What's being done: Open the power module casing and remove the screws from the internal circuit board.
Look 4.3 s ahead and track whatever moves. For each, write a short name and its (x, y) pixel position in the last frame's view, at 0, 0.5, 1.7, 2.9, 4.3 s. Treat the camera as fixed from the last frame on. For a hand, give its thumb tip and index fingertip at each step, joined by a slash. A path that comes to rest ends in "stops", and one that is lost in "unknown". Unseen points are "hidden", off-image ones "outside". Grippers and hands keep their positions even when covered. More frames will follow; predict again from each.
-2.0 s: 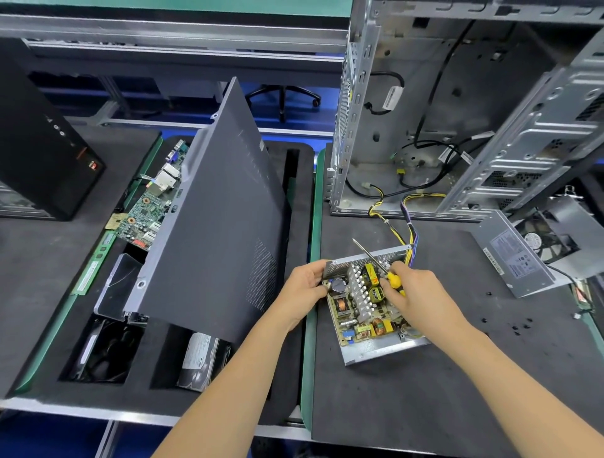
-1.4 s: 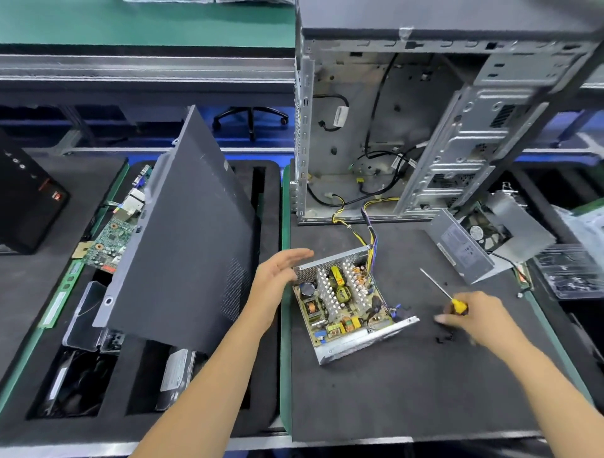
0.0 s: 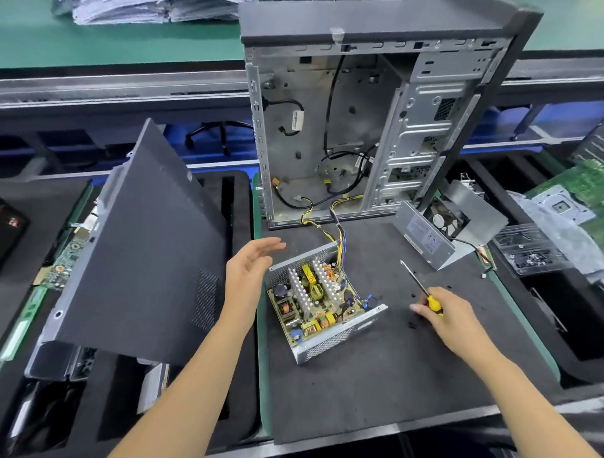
yellow and black screwdriver: (431, 300) (331, 230) (323, 223) (307, 220) (308, 215)
small screw: hidden hidden (269, 221) (253, 226) (255, 226)
left hand: (268, 261)/(281, 242) (302, 235)/(315, 245) (262, 224)/(270, 221) (247, 223)/(259, 226) (248, 227)/(259, 223)
right hand: (412, 306)/(427, 315) (305, 237)/(309, 236) (312, 228)/(311, 222) (299, 223)/(285, 214) (309, 216)/(305, 221)

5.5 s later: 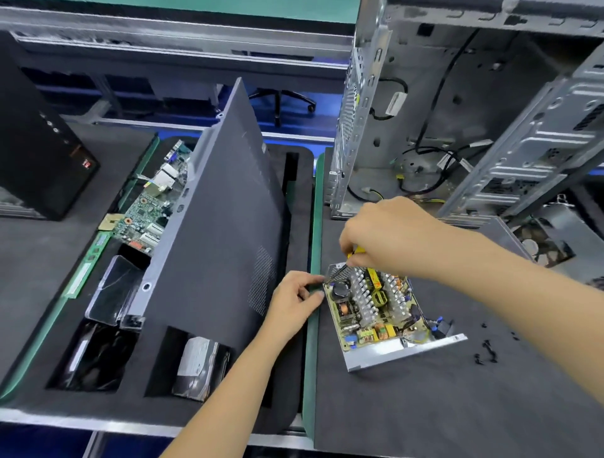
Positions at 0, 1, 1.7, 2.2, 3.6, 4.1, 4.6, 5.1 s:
yellow and black screwdriver: (356, 252) (344, 262) (349, 262) (350, 263) (352, 264) (347, 265) stops
right hand: (343, 252)/(342, 251) (340, 256)/(347, 252) (340, 259)/(346, 254) (341, 260)/(351, 254) (342, 261)/(351, 254) (349, 254)/(358, 256) (348, 253)/(358, 256) (345, 256)/(347, 258)

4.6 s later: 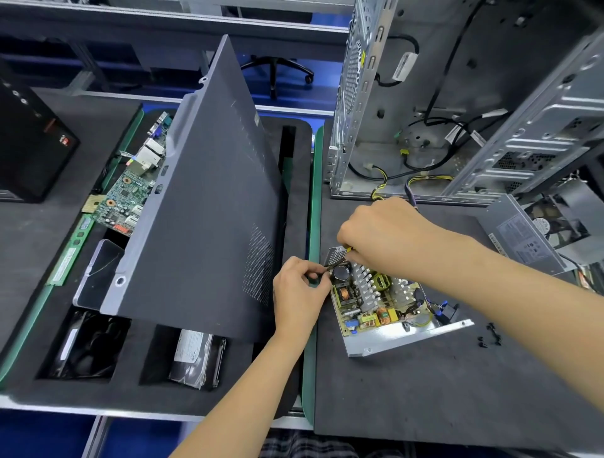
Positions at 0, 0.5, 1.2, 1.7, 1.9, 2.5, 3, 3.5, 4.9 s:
left hand: (325, 274)/(324, 271) (325, 274)/(326, 269) (326, 275)/(323, 272) (328, 271)/(325, 261) (328, 274)/(327, 267) (320, 271)/(325, 265) (321, 271)/(326, 265) (319, 273)/(327, 265) (346, 255)/(345, 245)
right hand: (349, 235)/(360, 239) (347, 239)/(349, 241) (351, 244)/(353, 242) (344, 233)/(337, 237) (339, 235)/(331, 235) (338, 244)/(346, 250) (345, 232)/(338, 237) (342, 246)/(343, 239) (335, 232)/(329, 210)

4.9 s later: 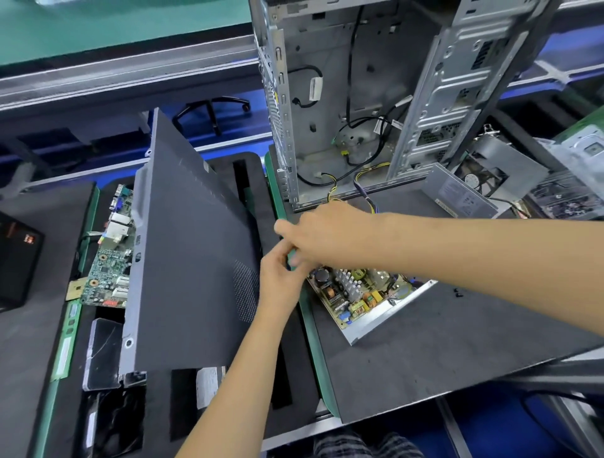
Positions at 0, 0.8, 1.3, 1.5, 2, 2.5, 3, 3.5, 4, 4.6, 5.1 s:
yellow and black screwdriver: hidden hidden (481, 210) (489, 229) (476, 230) (381, 242) (386, 251) (386, 256) (372, 253) (364, 255) (373, 255)
small screw: hidden hidden hidden hidden hidden hidden (321, 244) (323, 260) (306, 257) (309, 259) (318, 270)
left hand: (318, 258)/(313, 250) (326, 259)/(319, 253) (465, 245)/(454, 238) (446, 282)/(449, 273) (456, 281)/(455, 271) (331, 240)/(335, 231) (317, 241)/(328, 241) (318, 251)/(331, 255) (303, 253)/(316, 254) (302, 258)/(313, 259) (287, 257)/(310, 250)
right hand: (301, 242)/(290, 225) (307, 228)/(323, 238) (496, 222)/(511, 226) (504, 239)/(515, 244) (484, 230)/(502, 241) (390, 245)/(400, 255) (395, 253)/(397, 261) (397, 254)/(399, 258) (381, 253)/(387, 260) (375, 262)/(373, 253) (383, 256)/(379, 254)

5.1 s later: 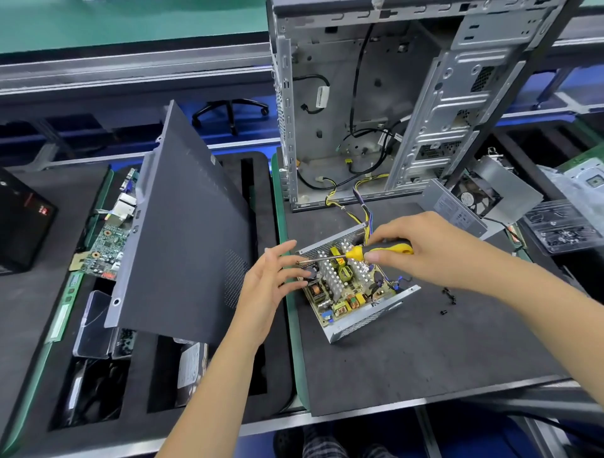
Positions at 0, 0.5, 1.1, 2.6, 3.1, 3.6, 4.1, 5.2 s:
yellow and black screwdriver: (354, 253) (340, 300) (331, 308) (325, 297) (329, 296) (327, 299) (325, 302) (457, 265)
left hand: (276, 248)/(299, 245) (317, 334)/(315, 320) (319, 330)/(318, 320) (334, 311)/(335, 276) (339, 311)/(344, 288) (331, 302)/(337, 289) (336, 314)/(338, 296) (365, 325)/(350, 317)
right hand: (362, 254)/(361, 254) (337, 295)/(338, 288) (344, 295)/(341, 298) (332, 276)/(324, 270) (339, 272)/(341, 280) (352, 285)/(316, 274) (337, 284)/(318, 270) (463, 284)/(465, 282)

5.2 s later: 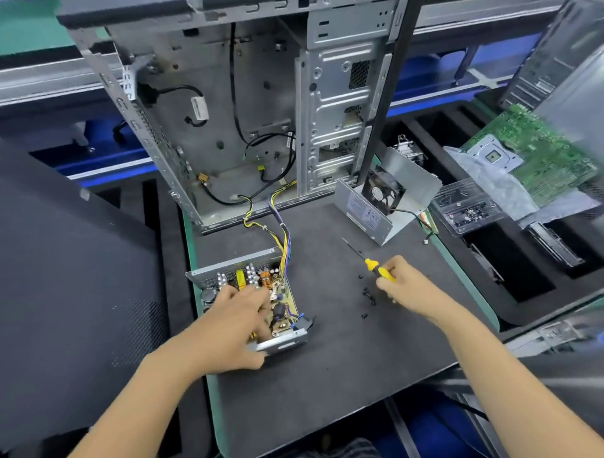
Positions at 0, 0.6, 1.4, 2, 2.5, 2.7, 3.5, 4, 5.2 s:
yellow and black screwdriver: (372, 264) (354, 279) (316, 289) (302, 303) (300, 300) (300, 300) (304, 302) (311, 292) (309, 298)
left hand: (275, 354)/(252, 353) (302, 318)/(325, 310) (275, 313)/(287, 300) (291, 319)/(289, 306) (283, 311)/(298, 323) (277, 312)/(296, 322) (288, 312)/(268, 324) (280, 311)/(290, 325) (280, 311)/(286, 327)
right hand: (379, 282)/(381, 280) (350, 288)/(360, 279) (305, 311)/(305, 307) (291, 321)/(303, 319) (290, 320)/(296, 318) (293, 320)/(297, 319) (299, 315)/(306, 312) (301, 308)/(303, 312) (301, 313)/(302, 314)

